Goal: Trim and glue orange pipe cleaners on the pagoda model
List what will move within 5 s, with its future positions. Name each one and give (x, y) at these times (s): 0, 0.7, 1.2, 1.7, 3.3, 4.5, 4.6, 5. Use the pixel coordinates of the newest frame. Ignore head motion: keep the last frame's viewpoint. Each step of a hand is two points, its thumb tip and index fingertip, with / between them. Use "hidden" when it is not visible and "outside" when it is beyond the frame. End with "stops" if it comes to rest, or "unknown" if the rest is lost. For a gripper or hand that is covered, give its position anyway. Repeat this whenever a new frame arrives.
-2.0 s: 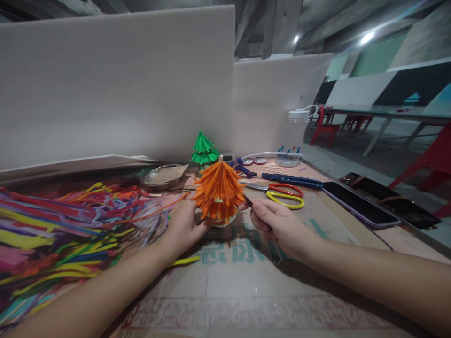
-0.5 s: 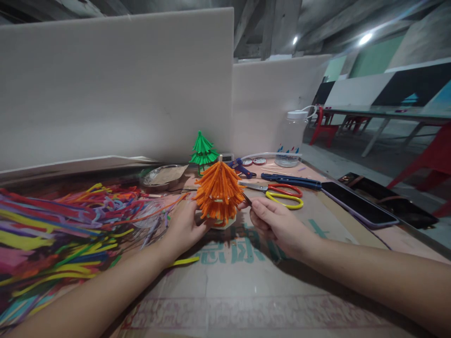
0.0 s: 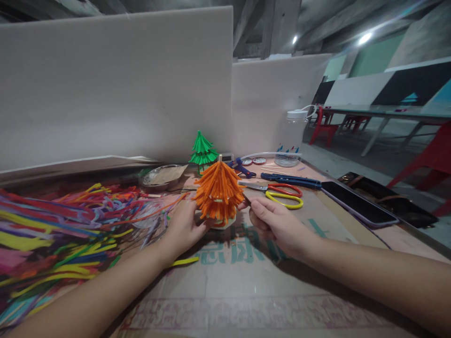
small black thread snips: (248, 201) (248, 201) (248, 201) (265, 191) (249, 203) stops
right hand: (250, 200)/(243, 210) (249, 201)/(242, 211) (251, 199)/(242, 212) (251, 199)/(253, 202) (252, 198)/(240, 211) (249, 199)/(243, 210) stops

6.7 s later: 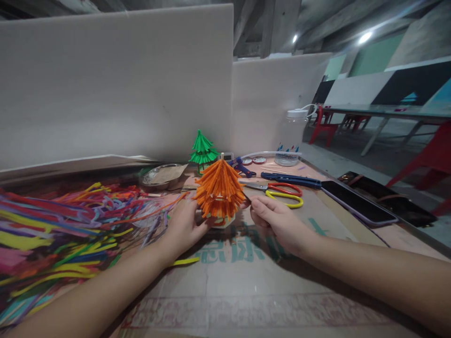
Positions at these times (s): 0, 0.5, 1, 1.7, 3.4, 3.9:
left hand: (212, 215)/(204, 210) (213, 212)/(209, 203) (212, 214)/(212, 202) (210, 213)/(207, 206) stops

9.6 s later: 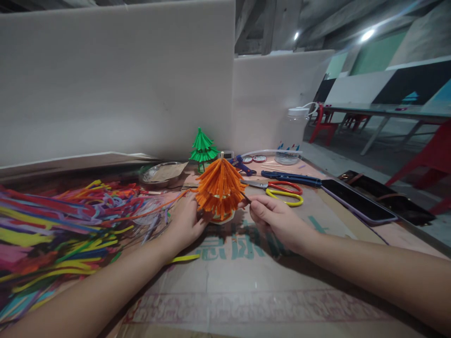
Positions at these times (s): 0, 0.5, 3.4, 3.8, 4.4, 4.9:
right hand: (248, 200)/(242, 209) (250, 200)/(240, 205) (249, 199)/(242, 211) (249, 200)/(241, 211) (249, 200)/(242, 210) (253, 192)/(246, 201)

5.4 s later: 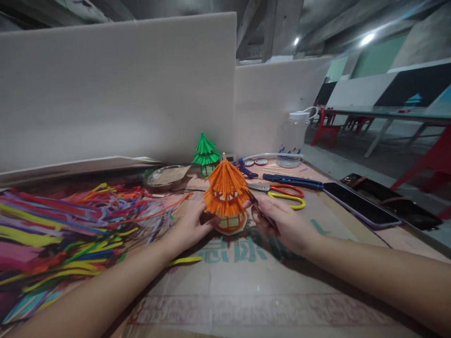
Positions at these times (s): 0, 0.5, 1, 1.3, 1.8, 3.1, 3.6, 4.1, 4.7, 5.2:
left hand: (219, 216)/(218, 206) (214, 214)/(212, 207) (211, 212)/(208, 205) stops

